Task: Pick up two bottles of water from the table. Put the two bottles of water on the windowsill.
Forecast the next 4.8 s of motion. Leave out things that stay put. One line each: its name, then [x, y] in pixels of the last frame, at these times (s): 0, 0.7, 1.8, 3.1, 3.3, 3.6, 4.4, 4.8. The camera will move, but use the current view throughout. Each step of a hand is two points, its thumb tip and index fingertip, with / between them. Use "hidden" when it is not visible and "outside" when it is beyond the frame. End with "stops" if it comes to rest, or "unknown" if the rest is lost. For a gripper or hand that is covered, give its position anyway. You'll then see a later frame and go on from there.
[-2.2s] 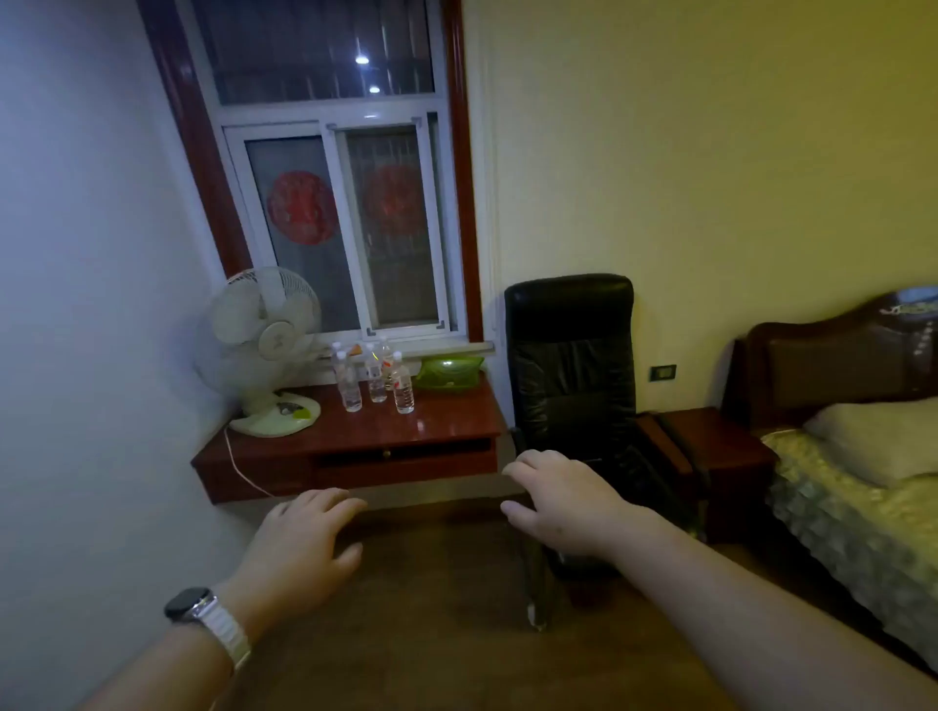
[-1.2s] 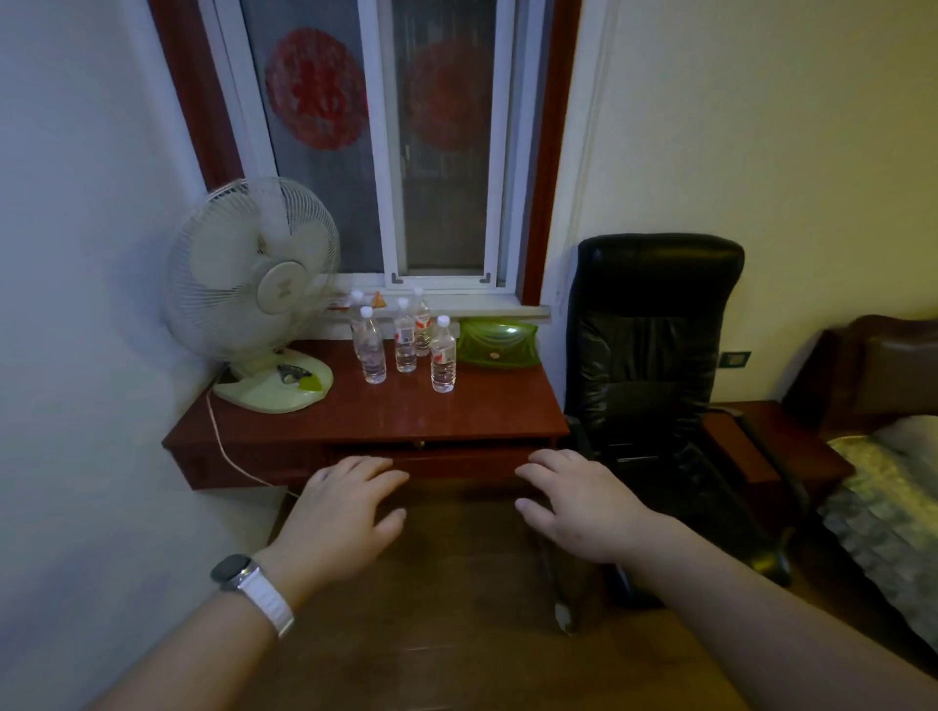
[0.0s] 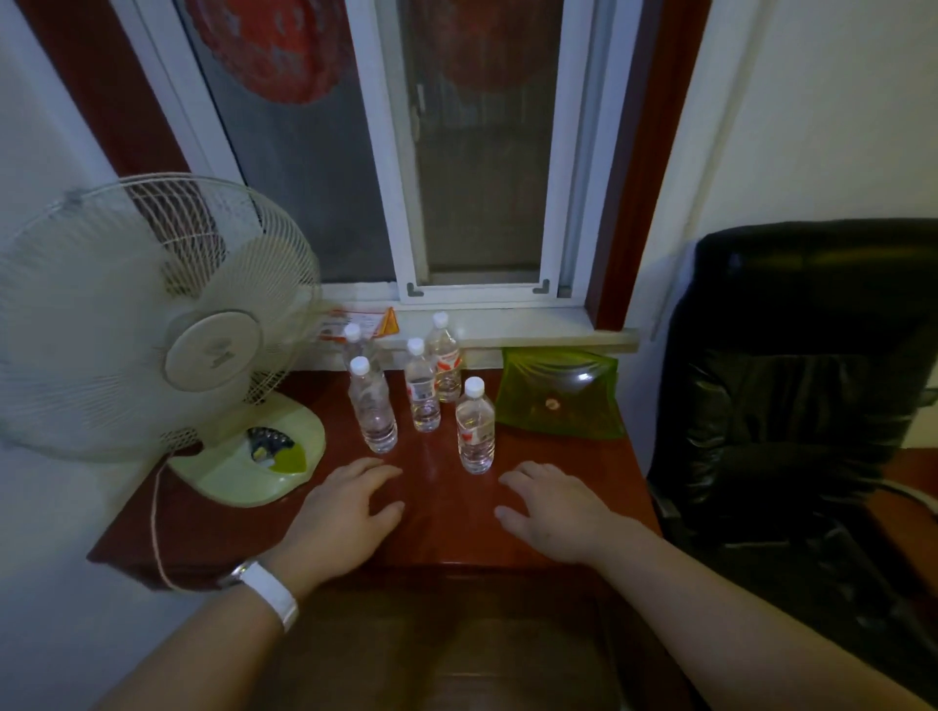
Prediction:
clear water bottle with white cap: [475, 428] [475, 428] [446, 416] [385, 431] [409, 416] [464, 410] outside outside
clear water bottle with white cap: [421, 387] [421, 387] [421, 387] [434, 365] [463, 363] [533, 402] outside hidden
left hand: [403, 501]/[402, 464] [437, 460]/[437, 444] [460, 428]/[446, 401] [400, 432]/[383, 415] [421, 425]/[404, 398] [466, 416]/[464, 396] outside outside
right hand: [495, 508]/[499, 475] [476, 446]/[485, 452] [474, 427]/[470, 431] [415, 377]/[438, 355] [445, 378]/[459, 353] [510, 408]/[537, 392] outside unknown

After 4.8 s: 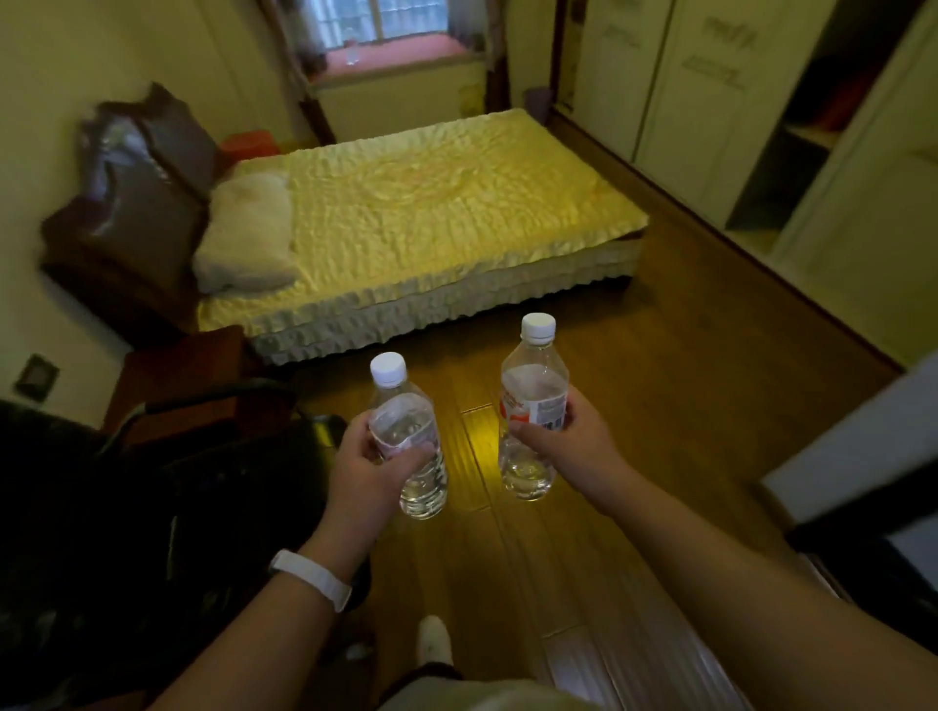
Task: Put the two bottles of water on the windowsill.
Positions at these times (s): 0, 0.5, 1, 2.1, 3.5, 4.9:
clear water bottle with white cap: [406, 438] [445, 294] [461, 212] [591, 110] [739, 45] outside
clear water bottle with white cap: [533, 408] [542, 292] [553, 214] [655, 116] [801, 46] outside
left hand: [431, 448]/[406, 412] [463, 303]/[448, 280] [473, 219]/[466, 199] [599, 111]/[595, 106] [747, 46]/[741, 39] outside
right hand: [511, 428]/[526, 389] [526, 305]/[541, 284] [538, 223]/[553, 208] [643, 115]/[657, 116] [790, 43]/[807, 45] outside

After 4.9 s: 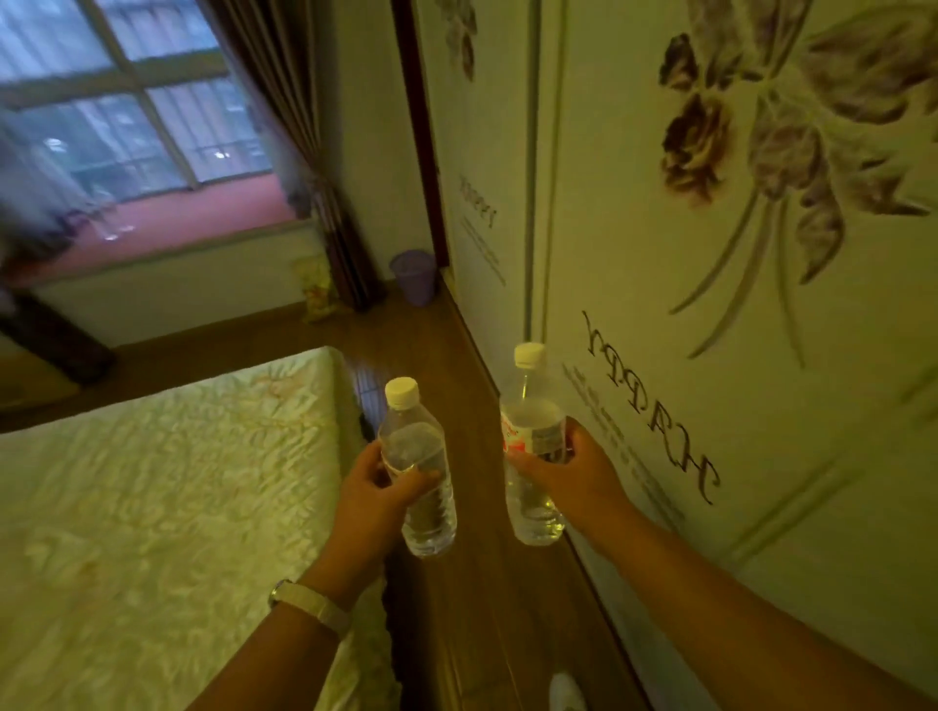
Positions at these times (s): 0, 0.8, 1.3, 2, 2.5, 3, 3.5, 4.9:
clear water bottle with white cap: [416, 469] [330, 325] [266, 254] [271, 207] [276, 191] [254, 172] [205, 159] [60, 170]
clear water bottle with white cap: [533, 446] [414, 293] [346, 233] [334, 197] [330, 177] [293, 154] [243, 145] [100, 164]
left hand: [439, 473]/[420, 437] [342, 321]/[326, 305] [276, 249]/[263, 239] [281, 202]/[269, 197] [283, 187]/[272, 182] [259, 167]/[251, 163] [214, 155]/[202, 152] [69, 166]/[53, 165]
right hand: [509, 451]/[529, 420] [398, 298]/[411, 285] [331, 237]/[344, 225] [323, 196]/[331, 190] [321, 177]/[327, 170] [286, 157]/[288, 146] [238, 149]/[238, 139] [95, 163]/[91, 160]

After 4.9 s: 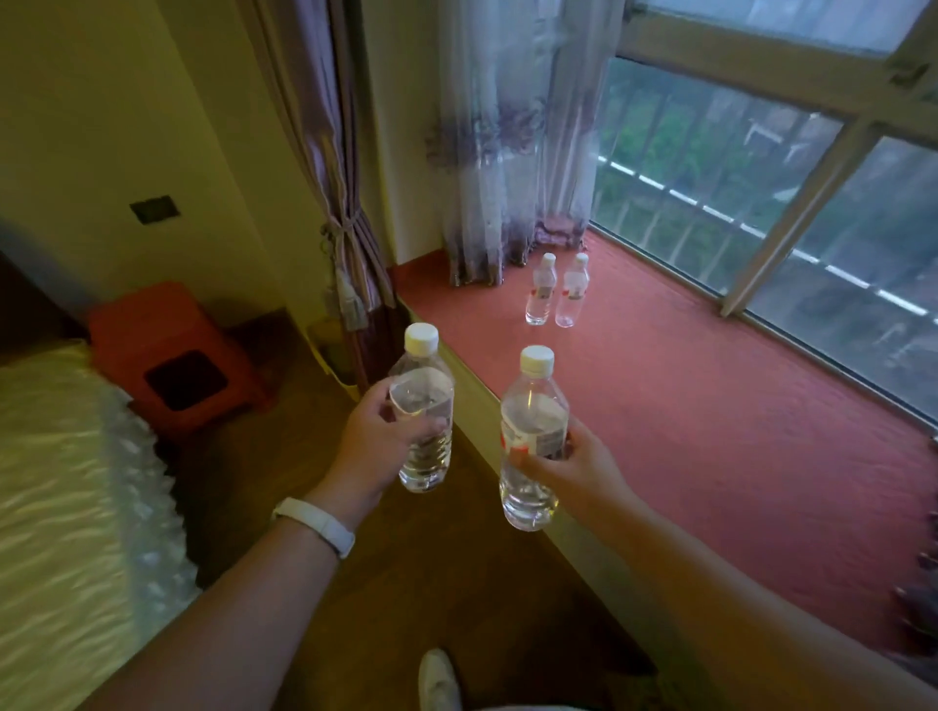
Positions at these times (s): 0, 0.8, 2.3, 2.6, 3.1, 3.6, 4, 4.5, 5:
clear water bottle with white cap: [422, 410] [473, 277] [608, 302] [608, 308] [607, 310] [607, 310] [607, 310] [607, 310] hidden
clear water bottle with white cap: [533, 438] [541, 313] [642, 324] [642, 338] [635, 346] stops
left hand: [446, 422]/[428, 381] [486, 287]/[475, 262] [612, 313]/[608, 299] [614, 320]/[607, 304] [609, 323]/[603, 302] [598, 284]/[602, 284] [601, 259]/[600, 273] [626, 295]/[638, 317] [696, 595]/[740, 621]
right hand: [509, 457]/[523, 421] [525, 309]/[537, 296] [623, 317]/[647, 314] [620, 328]/[646, 327] [614, 336]/[644, 336] [640, 309]/[654, 318] [632, 293]/[647, 309] [651, 338]/[672, 357] [675, 696]/outside

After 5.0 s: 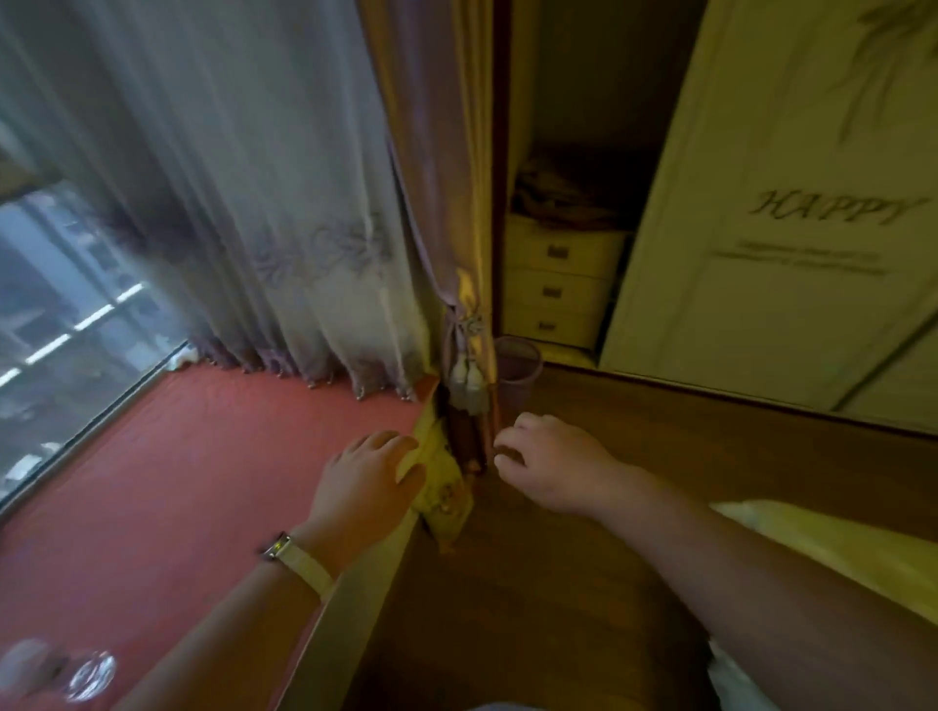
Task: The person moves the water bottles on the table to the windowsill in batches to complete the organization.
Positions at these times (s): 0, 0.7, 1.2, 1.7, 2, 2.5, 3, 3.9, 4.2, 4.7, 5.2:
left hand: [422, 460]/[420, 435] [591, 338]/[592, 332] [651, 264]/[657, 264] [794, 226]/[777, 244] [894, 213]/[876, 228] outside outside outside outside outside outside
right hand: [494, 452]/[497, 449] [651, 346]/[652, 355] [712, 282]/[718, 289] [858, 262]/[862, 269] outside outside outside outside outside outside outside

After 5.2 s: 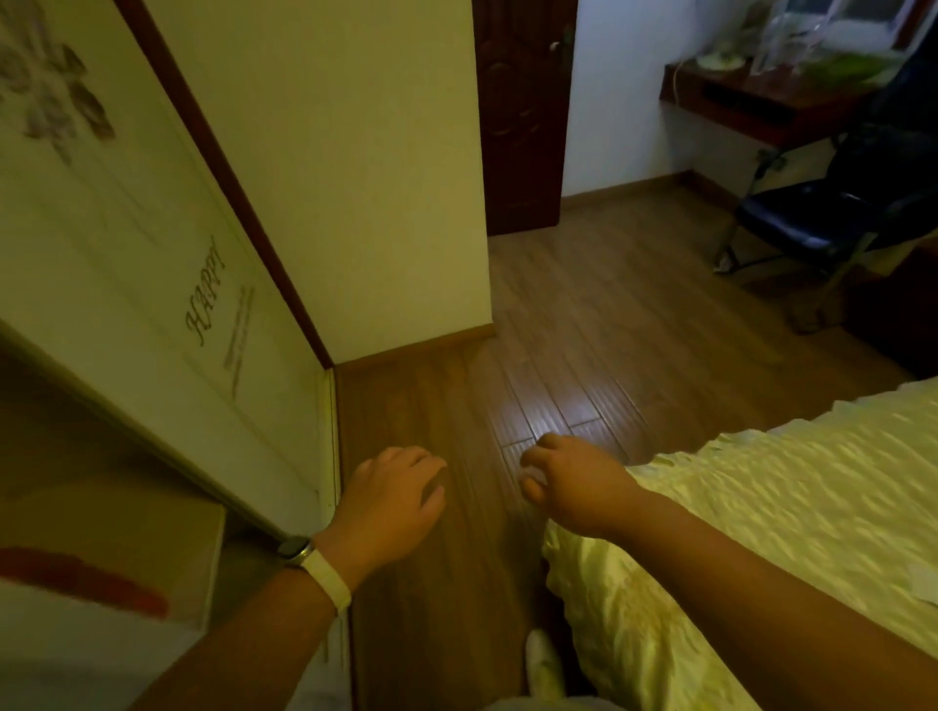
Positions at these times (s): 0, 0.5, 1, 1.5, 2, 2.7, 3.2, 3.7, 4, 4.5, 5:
left hand: [443, 482]/[447, 456] [439, 315]/[440, 302] [429, 210]/[436, 206] [489, 176]/[493, 174] [598, 132]/[600, 132] [629, 92]/[628, 109] [632, 78]/[635, 79] [667, 58]/[668, 57] [677, 47]/[678, 45] [685, 44]/[688, 42] [696, 24]/[700, 22]
right hand: [517, 474]/[528, 478] [492, 307]/[494, 307] [454, 218]/[463, 221] [512, 174]/[519, 176] [610, 135]/[617, 140] [656, 104]/[662, 111] [665, 68]/[671, 72] [697, 57]/[701, 61] [709, 43]/[713, 46] [713, 40]/[717, 44] [729, 17]/[734, 21]

